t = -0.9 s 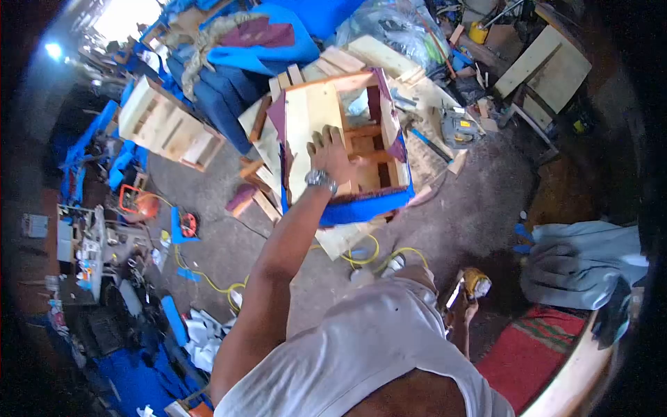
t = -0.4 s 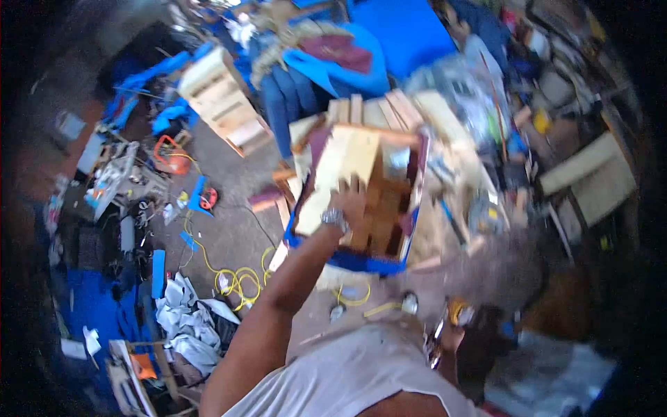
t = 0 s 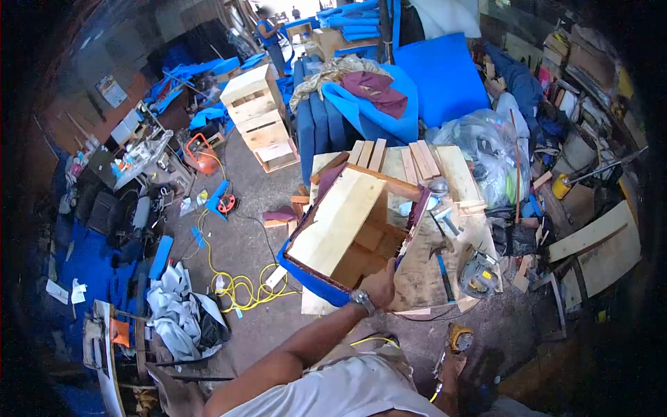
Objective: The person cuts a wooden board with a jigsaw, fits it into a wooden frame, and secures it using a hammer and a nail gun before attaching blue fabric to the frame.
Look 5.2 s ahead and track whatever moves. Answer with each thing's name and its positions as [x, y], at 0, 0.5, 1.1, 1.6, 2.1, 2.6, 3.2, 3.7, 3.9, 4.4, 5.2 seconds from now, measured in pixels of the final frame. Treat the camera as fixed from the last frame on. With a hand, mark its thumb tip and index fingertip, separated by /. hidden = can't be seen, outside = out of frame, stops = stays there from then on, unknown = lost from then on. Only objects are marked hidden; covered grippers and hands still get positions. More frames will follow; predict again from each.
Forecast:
wooden box frame with blue and purple fabric: [352, 231] [331, 245] [338, 243] [325, 238] stops
pale wooden board: [337, 220] [337, 220] [330, 222] [321, 201] [324, 208] [327, 208] [332, 213] [318, 222] [312, 222] [306, 225] [322, 221]
yellow pneumatic nail gun: [455, 345] [446, 351] [429, 380] [426, 387] [437, 363] [432, 295] [388, 234] [429, 275] [416, 281] [409, 281] hidden
blue-handled hammer: [442, 269] [442, 269] [442, 269] [442, 269] [442, 269] [442, 269] [442, 269] [442, 269] [442, 269] [442, 269] [428, 185]
left hand: [392, 286]/[390, 261] [315, 260]/[320, 262] [307, 227]/[314, 224] [294, 212]/[297, 212] [297, 221]/[304, 219] [296, 224]/[305, 225] [295, 225]/[305, 228] [298, 225]/[305, 233] [301, 223]/[304, 234] [300, 223]/[304, 230] [298, 228]/[303, 230]
right hand: [446, 346]/[454, 346] [437, 349]/[444, 349] [420, 375]/[422, 377] [424, 379]/[422, 386] [428, 360]/[429, 367] [417, 316]/[433, 302] [375, 249]/[392, 240] [424, 282]/[428, 285] [413, 296]/[419, 291] [428, 275]/[434, 272] [423, 207]/[429, 211]

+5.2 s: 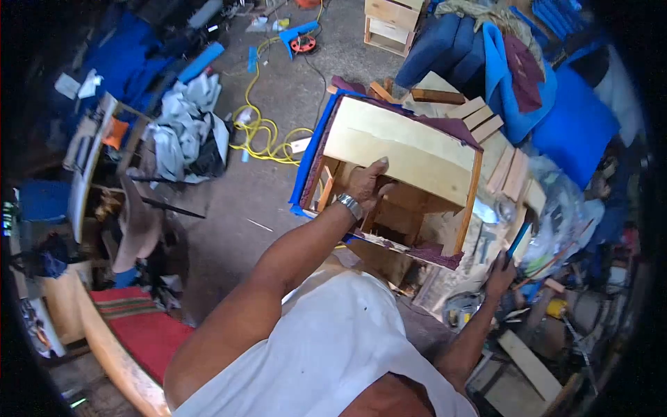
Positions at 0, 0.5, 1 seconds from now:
pale wooden board: [400, 150] [387, 142] [391, 151]
blue-handled hammer: [519, 237] [352, 68] [348, 110]
right hand: [500, 253]/[499, 257] [323, 108]/[343, 106] [342, 127]/[366, 126]

